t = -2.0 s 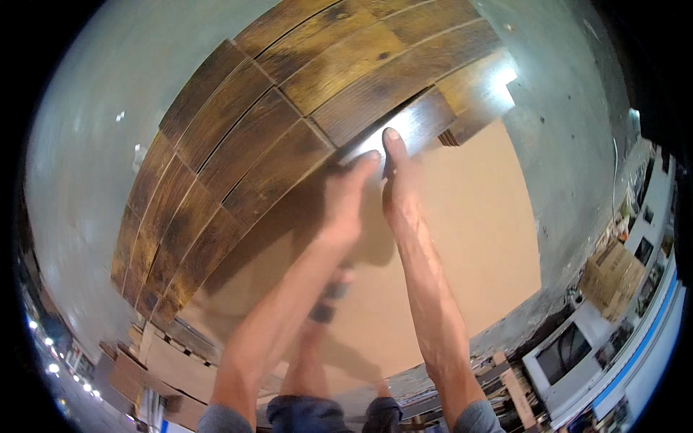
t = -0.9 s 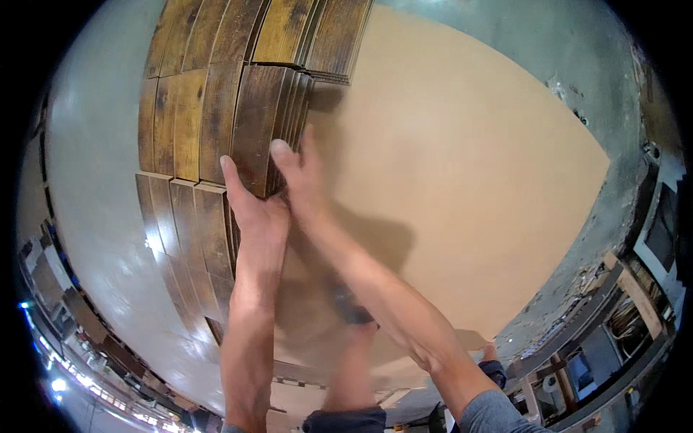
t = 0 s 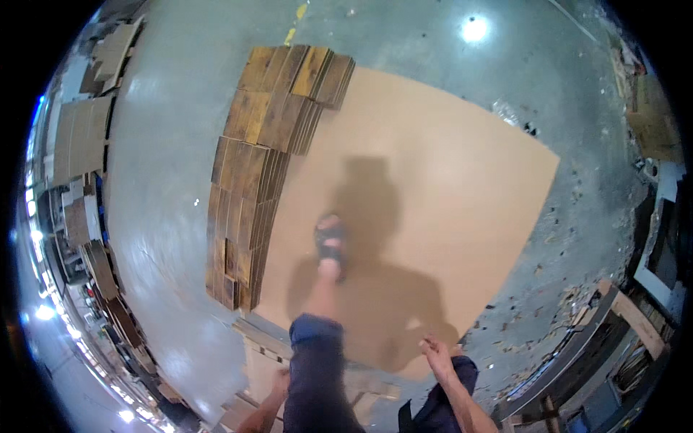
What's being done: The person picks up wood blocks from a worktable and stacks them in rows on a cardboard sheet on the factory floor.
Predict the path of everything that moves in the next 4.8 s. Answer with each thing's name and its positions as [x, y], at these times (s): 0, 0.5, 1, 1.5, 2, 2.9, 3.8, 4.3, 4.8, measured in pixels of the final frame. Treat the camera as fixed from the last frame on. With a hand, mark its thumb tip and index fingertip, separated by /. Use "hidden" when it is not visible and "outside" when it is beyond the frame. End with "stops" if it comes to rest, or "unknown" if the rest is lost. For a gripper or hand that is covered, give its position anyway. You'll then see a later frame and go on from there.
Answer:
left hand: [299, 363]/[303, 365] outside outside outside outside outside unknown
right hand: [418, 340]/[421, 332] [503, 411]/[502, 394] outside unknown

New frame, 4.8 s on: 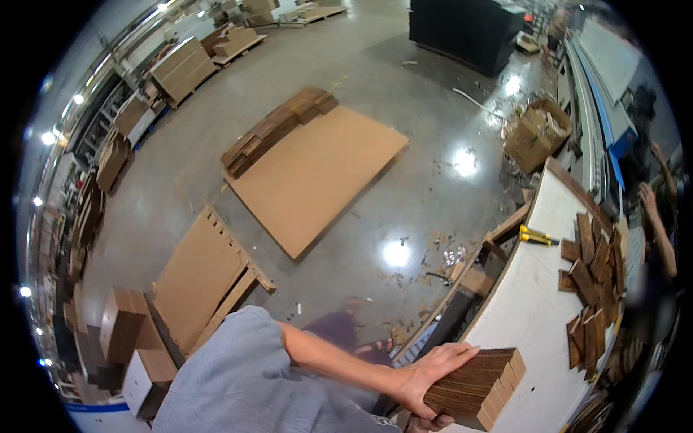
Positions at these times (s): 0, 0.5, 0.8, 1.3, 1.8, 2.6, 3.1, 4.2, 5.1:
stack of brown wood blocks: [476, 388] [388, 257] [355, 204] [336, 138] [344, 95] [337, 113] [327, 117] stops
left hand: [443, 416]/[475, 346] [386, 281]/[390, 247] [348, 218]/[353, 200] [333, 136]/[335, 134] [346, 84]/[346, 94] [335, 109]/[334, 118] [323, 121]/[320, 117] [319, 102]/[316, 98] [325, 105]/[322, 102]
right hand: [480, 400]/[483, 365] [396, 255]/[387, 252] [356, 203]/[361, 209] [337, 130]/[338, 141] [347, 89]/[345, 101] [338, 111]/[336, 118] [326, 115]/[335, 121] [325, 107]/[331, 109] [326, 101]/[330, 104]

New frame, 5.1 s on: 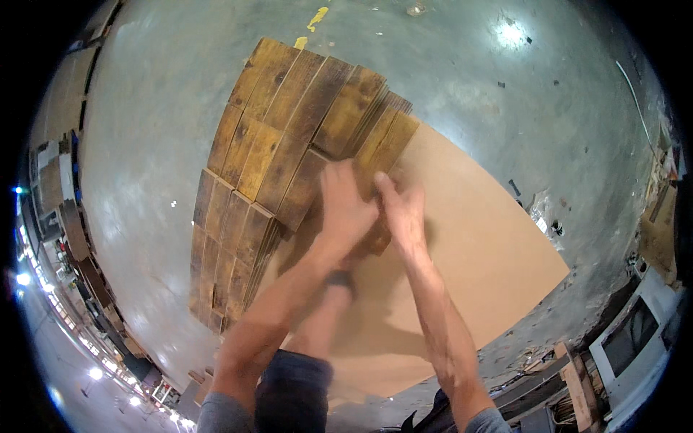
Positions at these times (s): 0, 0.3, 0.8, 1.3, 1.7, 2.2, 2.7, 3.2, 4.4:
stack of brown wood blocks: [379, 236] [379, 236] [379, 236] [379, 236] [379, 236] [390, 207] [395, 215] [389, 204] [370, 122]
yellowish wood block: [388, 146] [394, 134] [390, 127] [379, 132] [384, 128] [384, 128] [384, 128] [384, 128] hidden
left hand: [381, 193]/[354, 160] [386, 239]/[360, 192] [402, 379]/[393, 342] [404, 374]/[395, 341] [398, 366]/[386, 336] [395, 244]/[364, 207] [386, 253]/[365, 214] [375, 235]/[361, 215] [370, 163]/[337, 145]
right hand: [380, 177]/[393, 165] [389, 150]/[402, 141] [384, 148]/[392, 138] [371, 80]/[388, 77] [403, 114]/[429, 99] [396, 214]/[402, 206] [389, 218]/[399, 214] [381, 226]/[398, 213] [380, 138]/[382, 139]

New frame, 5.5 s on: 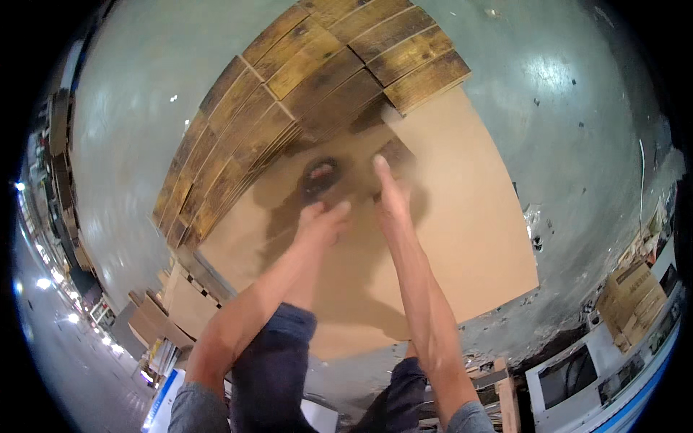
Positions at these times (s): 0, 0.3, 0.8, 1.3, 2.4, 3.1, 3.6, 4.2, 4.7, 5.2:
stack of brown wood blocks: [374, 173] [366, 133] [363, 134] [343, 122] hidden hidden hidden hidden hidden hidden
left hand: [341, 205]/[336, 202] [345, 155]/[338, 158] [345, 149]/[340, 152] [307, 147]/[309, 146] [420, 419]/[421, 413] outside outside outside outside outside
right hand: [378, 162]/[377, 164] [372, 129]/[380, 129] [376, 132]/[381, 126] [383, 221]/[384, 210] outside/[424, 428] outside outside outside outside outside

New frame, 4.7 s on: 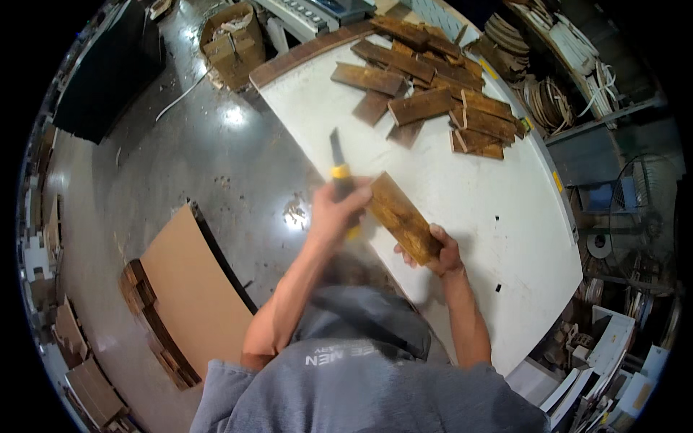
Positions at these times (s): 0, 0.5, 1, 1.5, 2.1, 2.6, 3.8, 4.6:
yellow and black utility knife: [343, 189] [333, 255] [366, 290] [365, 283] [368, 300] [355, 283] [354, 289] [361, 297]
flat brown wood block: [405, 219] [395, 243] [376, 247] [375, 244] [373, 246] [379, 224] [384, 249] [382, 249]
left hand: [366, 190]/[365, 186] [343, 245]/[347, 251] [368, 285]/[368, 274] [363, 280]/[362, 268] [366, 284]/[373, 293] [349, 264]/[364, 265] [354, 284]/[362, 285] [357, 287]/[369, 300]
right hand: [431, 227]/[401, 228] [383, 249]/[380, 217] [385, 252]/[370, 222] [386, 253]/[368, 223] [383, 254]/[368, 226] [395, 231]/[409, 179] [386, 261]/[374, 236] [384, 260]/[375, 234]

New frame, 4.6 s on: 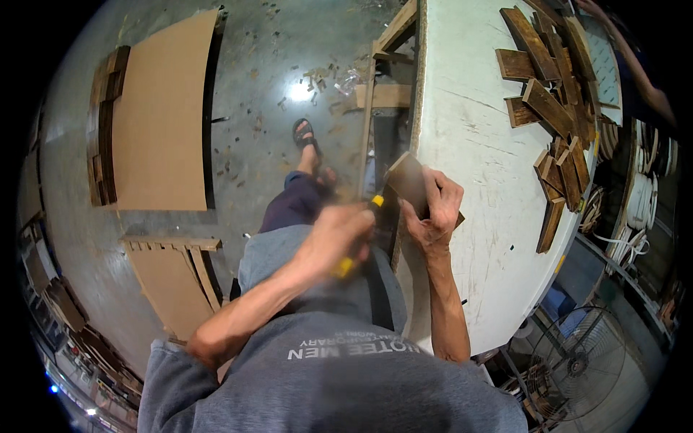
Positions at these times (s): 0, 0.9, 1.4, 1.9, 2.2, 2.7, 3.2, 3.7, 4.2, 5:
yellow and black utility knife: [365, 225] [286, 199] [274, 198] [321, 136] [354, 179] [346, 202] [329, 185] [362, 165] [368, 134] [367, 114]
flat brown wood block: [420, 189] [440, 209] [448, 215] stops
flat brown wood block: [548, 108] [548, 108] [530, 101] [429, 202] [431, 239] [421, 245] [390, 224] [410, 199] [452, 163] [434, 118]
narrow brown wood block: [550, 225] [550, 225] [550, 225] [550, 225] [550, 225] [550, 225] [552, 224] [509, 308] [502, 322] [502, 322]
left hand: [371, 212]/[371, 235] [287, 181]/[297, 187] [273, 184]/[280, 190] [329, 126]/[352, 124] [354, 186]/[384, 178] [370, 206]/[376, 196] [353, 181]/[354, 182] [382, 155]/[379, 165] [393, 120]/[389, 124] [387, 102]/[387, 108]
right hand: [408, 200]/[427, 169] [439, 215]/[450, 187] [530, 116]/[538, 81] [452, 218]/[405, 173] [448, 229]/[395, 182] [424, 231]/[386, 203] [542, 221]/[563, 222] [499, 305]/[510, 315] [451, 185]/[511, 152] [407, 124]/[426, 82]

